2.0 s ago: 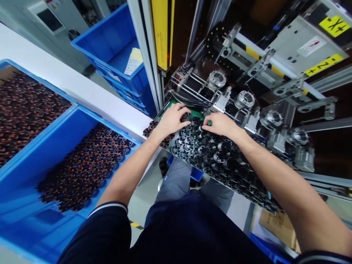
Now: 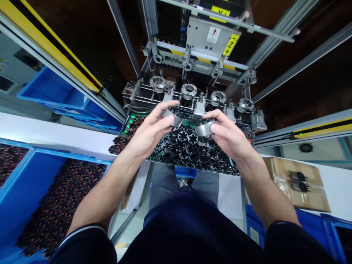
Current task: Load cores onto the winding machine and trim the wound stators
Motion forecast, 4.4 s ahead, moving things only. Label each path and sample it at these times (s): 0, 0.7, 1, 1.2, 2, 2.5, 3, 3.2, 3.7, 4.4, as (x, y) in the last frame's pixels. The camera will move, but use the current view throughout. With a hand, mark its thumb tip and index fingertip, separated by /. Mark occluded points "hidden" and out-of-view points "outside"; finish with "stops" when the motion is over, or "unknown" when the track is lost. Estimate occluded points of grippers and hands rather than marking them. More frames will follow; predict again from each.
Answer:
steel and black stator core: (173, 119) (191, 148) (187, 137) (186, 129) (168, 95) (159, 115) (129, 150) (134, 143) (138, 138) (154, 75)
steel and black stator core: (205, 129) (221, 157) (213, 146) (205, 135) (204, 98) (196, 84) (191, 85) (192, 85) (189, 89) (189, 89)
left hand: (178, 118)/(174, 106) (199, 155)/(200, 136) (193, 139)/(198, 128) (195, 129)/(193, 121) (175, 99)/(169, 93) (163, 119)/(158, 107) (130, 150)/(128, 145) (134, 144)/(133, 138) (128, 137)/(140, 137) (132, 136)/(142, 140)
right hand: (208, 125)/(205, 119) (224, 165)/(219, 142) (212, 156)/(214, 139) (204, 143)/(205, 126) (196, 107)/(200, 98) (188, 90)/(194, 74) (191, 92)/(189, 82) (191, 92)/(190, 81) (166, 110)/(168, 92) (154, 80)/(149, 72)

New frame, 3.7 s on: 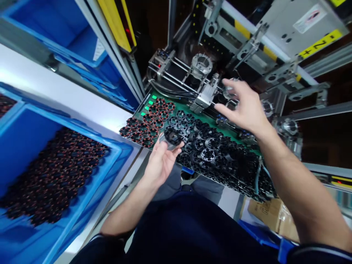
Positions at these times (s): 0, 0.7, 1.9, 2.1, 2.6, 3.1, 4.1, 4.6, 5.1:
steel and black stator core: (171, 138) (204, 54) (202, 62) stops
steel and black stator core: hidden hidden (179, 116) (181, 116) (239, 109) (251, 113) outside outside (309, 160)
steel and black stator core: hidden hidden (188, 116) (193, 116) (322, 141) (284, 133) outside outside (336, 179)
left hand: (165, 139)/(170, 135) (163, 133)/(170, 137) (190, 115)/(182, 113) (186, 116)/(180, 112) (248, 112)/(233, 103) (264, 126)/(249, 111) outside outside (335, 171)/(307, 152)
right hand: (210, 110)/(218, 84) (202, 62)/(200, 46) (187, 123)/(188, 119) (194, 120)/(196, 119) (315, 145)/(336, 143) (273, 135)/(278, 128) outside outside (348, 190)/(331, 165)

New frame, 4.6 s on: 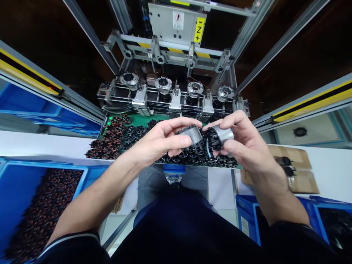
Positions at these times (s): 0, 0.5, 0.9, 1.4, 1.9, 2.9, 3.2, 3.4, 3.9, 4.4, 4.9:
steel and black stator core: (191, 136) (188, 110) (188, 101) (176, 97) (165, 108) (132, 127) (137, 123) (152, 117) (172, 84) (198, 83) (197, 85)
steel and black stator core: (220, 136) (209, 115) (206, 104) (211, 97) (233, 84) (230, 87) (225, 90) (226, 92) stops
left hand: (200, 139)/(203, 127) (196, 110)/(194, 105) (196, 101)/(192, 96) (185, 104)/(180, 95) (171, 112)/(165, 102) (133, 130)/(128, 120) (140, 125)/(135, 118) (147, 117)/(149, 120) (136, 82)/(141, 85) (140, 88)/(125, 77) (137, 77)/(127, 76)
right hand: (222, 145)/(221, 128) (207, 118)/(207, 107) (202, 110)/(206, 98) (205, 104)/(209, 95) (224, 90)/(235, 75) (226, 96)/(226, 86) (225, 98)/(222, 84) (199, 101)/(193, 83) (175, 93)/(171, 76) (195, 90)/(195, 80) unknown

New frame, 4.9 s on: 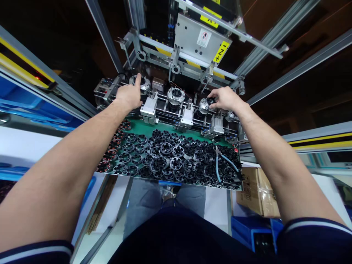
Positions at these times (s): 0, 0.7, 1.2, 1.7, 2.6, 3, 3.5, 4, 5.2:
copper-wound stator: hidden hidden hidden hidden hidden hidden hidden (74, 166) (162, 227)
left hand: (151, 84)/(138, 79) (151, 103)/(137, 76) (159, 93)/(153, 67) (173, 110)/(178, 87) (164, 166)/(164, 162) (168, 169)/(167, 160) (69, 188)/(60, 175) (77, 171)/(79, 166) (165, 234)/(159, 232)

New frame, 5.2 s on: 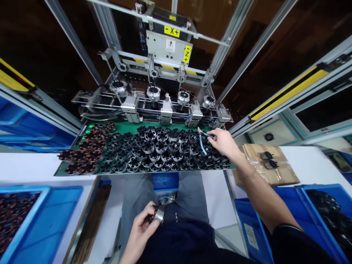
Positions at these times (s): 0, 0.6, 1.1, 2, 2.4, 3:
blue-handled cutting pliers: (204, 137) (223, 138) (190, 196) (176, 186) (185, 190) (168, 212)
copper-wound stator: (156, 215) (151, 207) (148, 206) (153, 200) (152, 198) (149, 200)
left hand: (159, 218)/(155, 223) (158, 210)/(151, 215) (163, 207)/(153, 207) (161, 203)/(156, 200) (152, 205)/(151, 211) (153, 206)/(153, 201)
right hand: (209, 137)/(205, 135) (226, 137)/(227, 134) (176, 203)/(171, 198) (164, 209)/(169, 208) (169, 210)/(172, 210) (163, 223)/(157, 213)

